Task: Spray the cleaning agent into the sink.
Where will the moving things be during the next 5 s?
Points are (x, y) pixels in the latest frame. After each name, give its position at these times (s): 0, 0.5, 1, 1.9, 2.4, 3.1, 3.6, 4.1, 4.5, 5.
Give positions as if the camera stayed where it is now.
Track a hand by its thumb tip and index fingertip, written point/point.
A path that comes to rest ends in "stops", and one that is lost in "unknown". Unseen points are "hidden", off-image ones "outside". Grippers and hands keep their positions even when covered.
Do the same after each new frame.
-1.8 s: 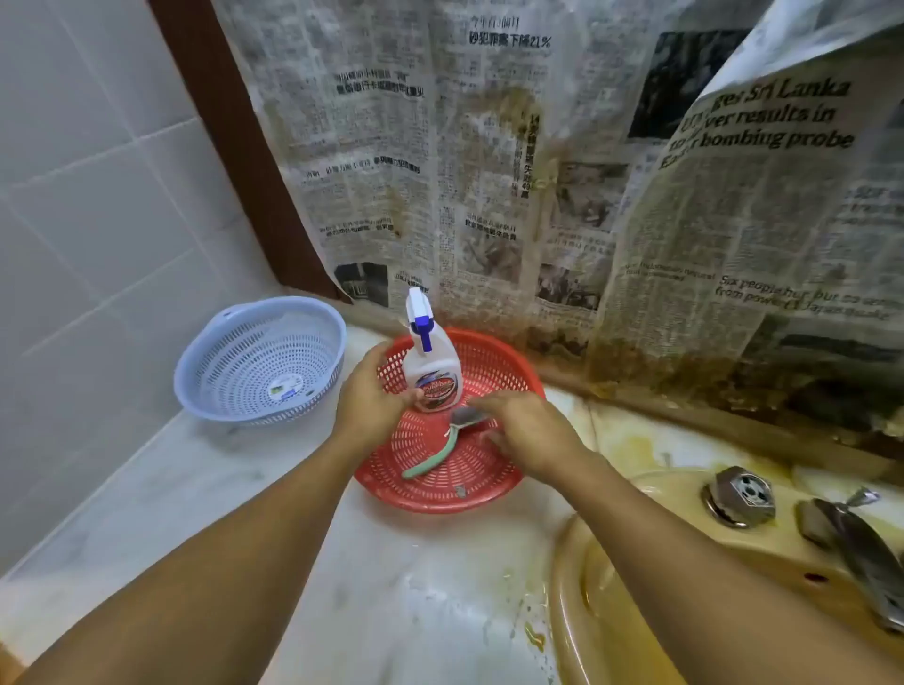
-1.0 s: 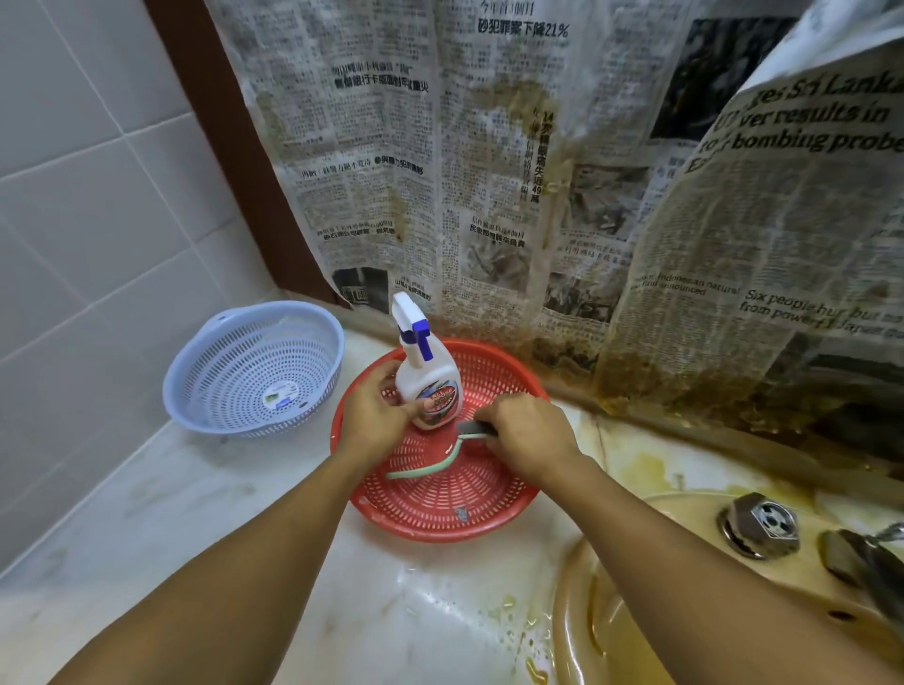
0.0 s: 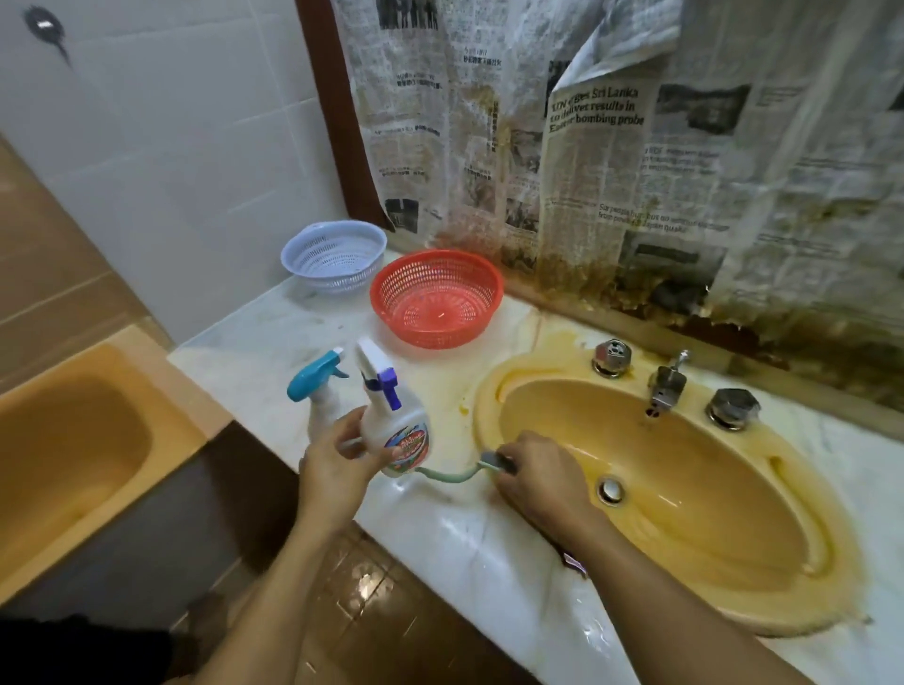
white spray bottle with purple trigger: (394, 421) (385, 463) (396, 461) (659, 605) outside outside outside outside outside outside
green-handled scrub brush: (472, 472) (439, 446) (426, 446) stops
left hand: (398, 450)/(377, 409) (385, 495)/(371, 452) (392, 491)/(384, 448) outside/(642, 585) outside outside/(633, 663) outside/(606, 650) outside outside outside/(595, 653)
right hand: (494, 457)/(508, 471) (450, 451)/(461, 462) (438, 487)/(447, 447) (704, 597)/(701, 568) outside (721, 618)/(716, 621) (671, 602)/(654, 608) (706, 622)/(695, 623) (708, 619)/(709, 641) (642, 576)/(641, 601)

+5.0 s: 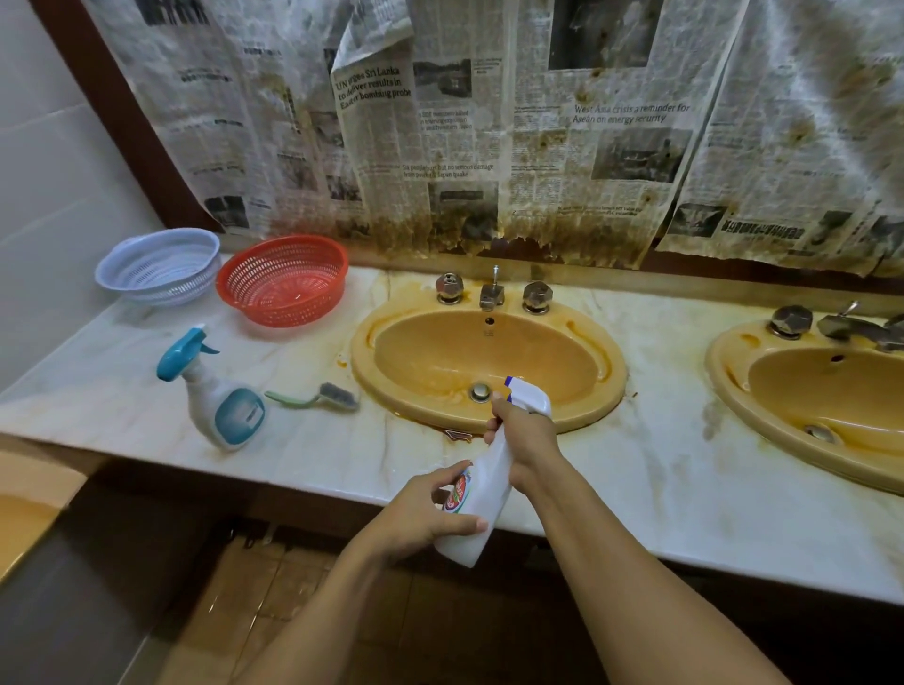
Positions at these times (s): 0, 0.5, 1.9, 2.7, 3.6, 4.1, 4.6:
white spray bottle with purple trigger: (489, 476) (434, 465) (604, 435) (584, 392) (622, 373) (704, 359) (679, 395)
left hand: (491, 523)/(477, 464) (431, 514)/(421, 458) (631, 482)/(588, 433) (526, 481)/(440, 449) stops
right hand: (489, 397)/(492, 412) (425, 392)/(433, 403) (570, 373)/(585, 384) (579, 405)/(588, 405) (611, 385)/(605, 382) (626, 381)/(633, 378) (604, 395)/(596, 386)

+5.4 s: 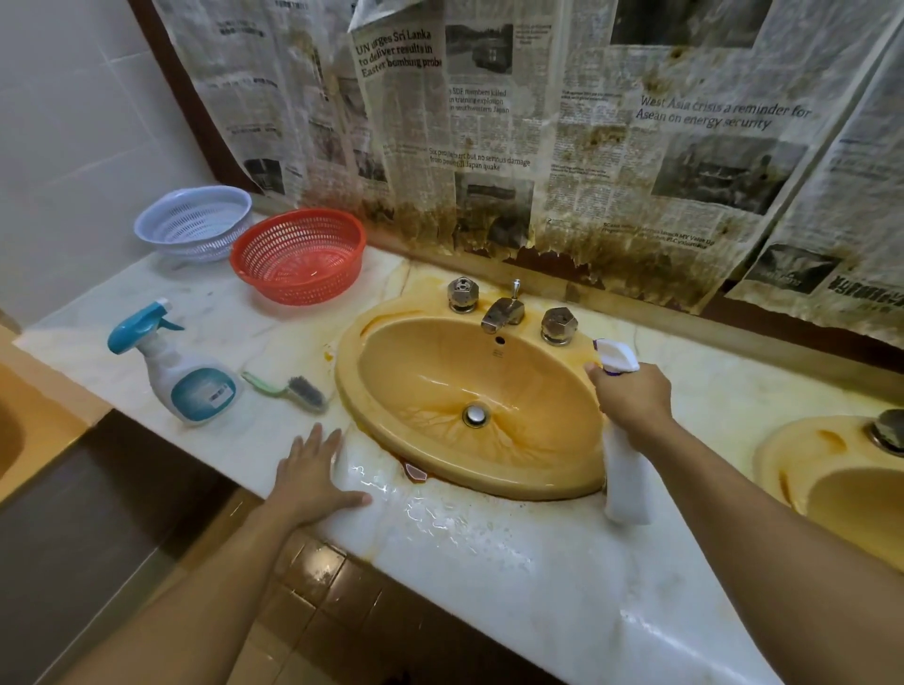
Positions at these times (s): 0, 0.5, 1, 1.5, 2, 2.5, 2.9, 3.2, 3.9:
white spray bottle with purple trigger: (621, 445) (571, 428) (490, 429) (416, 452) (417, 533) (458, 624) (502, 680) outside outside
left hand: (372, 494)/(333, 425) (346, 489)/(339, 417) (318, 484)/(313, 415) (293, 488)/(292, 424) (291, 490)/(291, 432) (327, 520)/(330, 458) (378, 564)/(377, 492) (384, 568)/(379, 493) (387, 555)/(382, 492)
right hand: (591, 365)/(598, 385) (532, 344)/(542, 359) (445, 342)/(458, 356) (375, 373)/(386, 386) (356, 440)/(371, 439) (410, 516)/(423, 523) (478, 570)/(485, 587) (561, 621)/(564, 649) (641, 618)/(637, 643)

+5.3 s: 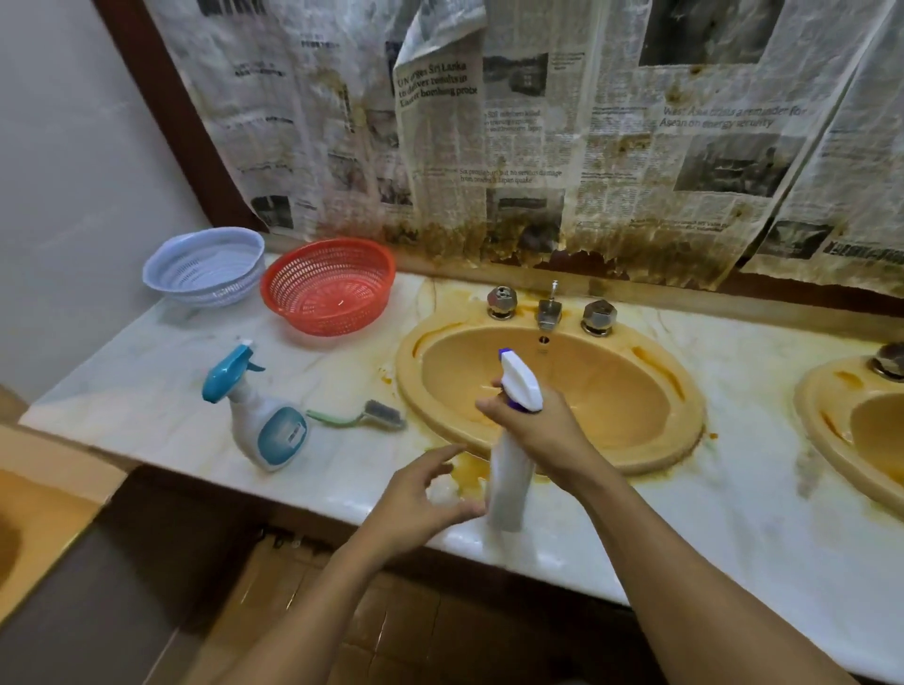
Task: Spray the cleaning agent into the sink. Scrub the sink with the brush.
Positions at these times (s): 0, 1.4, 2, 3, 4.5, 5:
white spray bottle with purple trigger: (511, 452) (328, 406) stops
green-handled scrub brush: (359, 417) (359, 417) (359, 417) (491, 369) (565, 421) (580, 408)
left hand: (485, 509)/(466, 447) (347, 480)/(332, 461) (418, 461)/(421, 435) (497, 349)/(492, 332) (433, 406)/(423, 386) (432, 406)/(422, 382)
right hand: (479, 403)/(491, 390) (395, 414)/(392, 359) (566, 404)/(572, 368) (542, 379)/(536, 347) (576, 422)/(573, 426) (591, 410)/(590, 415)

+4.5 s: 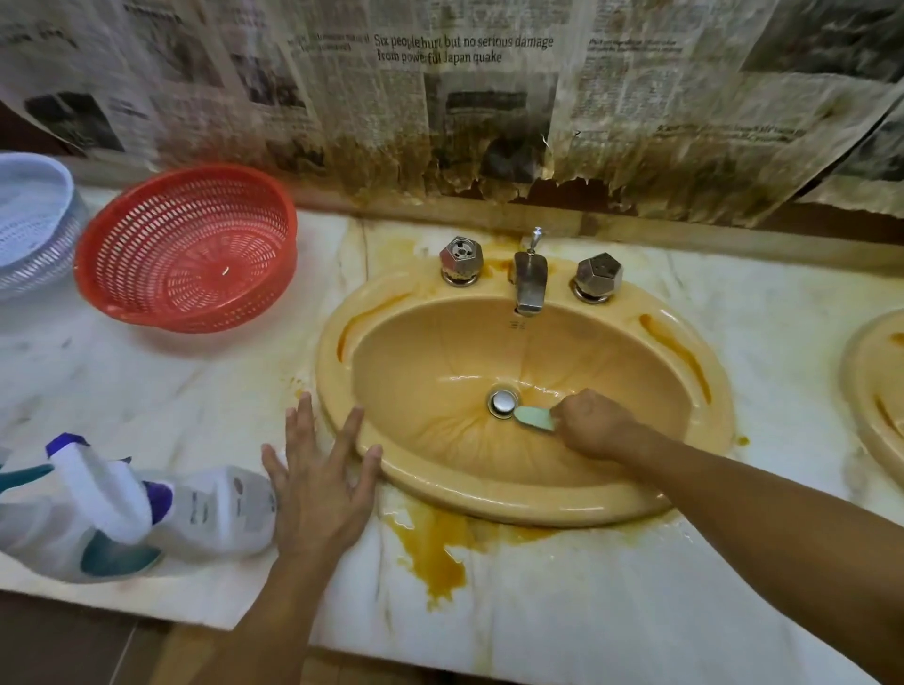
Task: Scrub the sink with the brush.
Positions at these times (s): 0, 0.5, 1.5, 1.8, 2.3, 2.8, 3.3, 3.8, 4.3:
green-handled scrub brush: (551, 419) (570, 402) (549, 383) (546, 384) (512, 445) (545, 429) (547, 456) (561, 452) (567, 435)
right hand: (567, 426)/(561, 424) (586, 408)/(583, 411) (564, 390)/(556, 390) (560, 387)/(558, 381) (519, 447)/(511, 456) (557, 433)/(551, 432) (558, 455)/(549, 456) (569, 451)/(562, 458) (574, 432)/(574, 438)

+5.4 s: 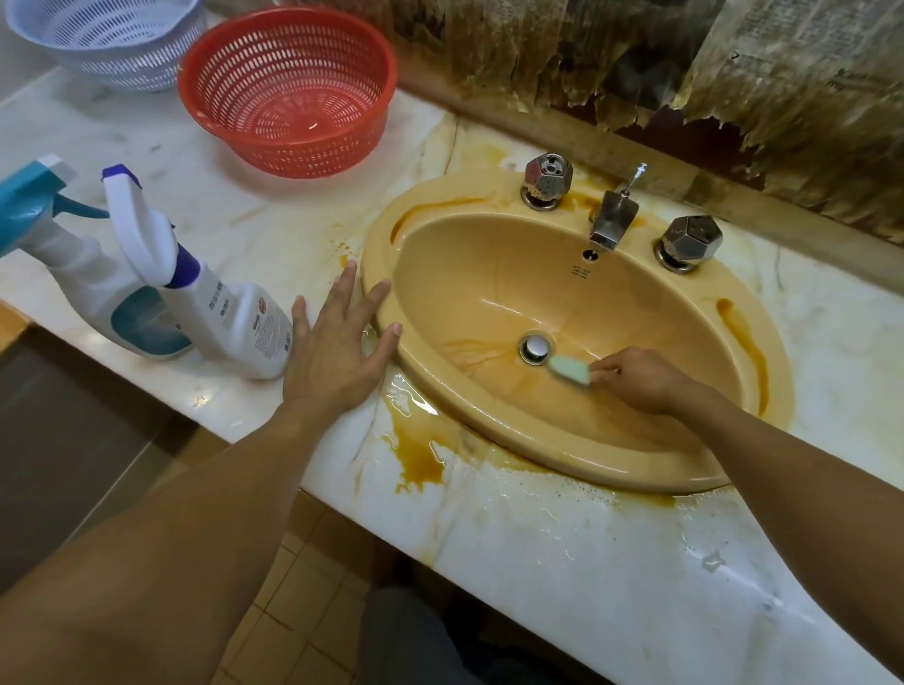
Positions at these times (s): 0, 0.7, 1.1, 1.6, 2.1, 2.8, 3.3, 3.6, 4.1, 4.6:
green-handled scrub brush: (588, 373) (630, 408) (604, 406) (709, 410) (590, 419) (515, 387) (554, 383) (564, 371) (570, 370) (547, 407)
right hand: (594, 373)/(586, 383) (636, 399)/(641, 413) (611, 400)/(612, 418) (703, 397)/(735, 425) (602, 410)/(607, 433) (532, 378)/(519, 391) (561, 377)/(550, 381) (572, 368)/(564, 375) (577, 363)/(573, 370) (555, 401)/(545, 413)

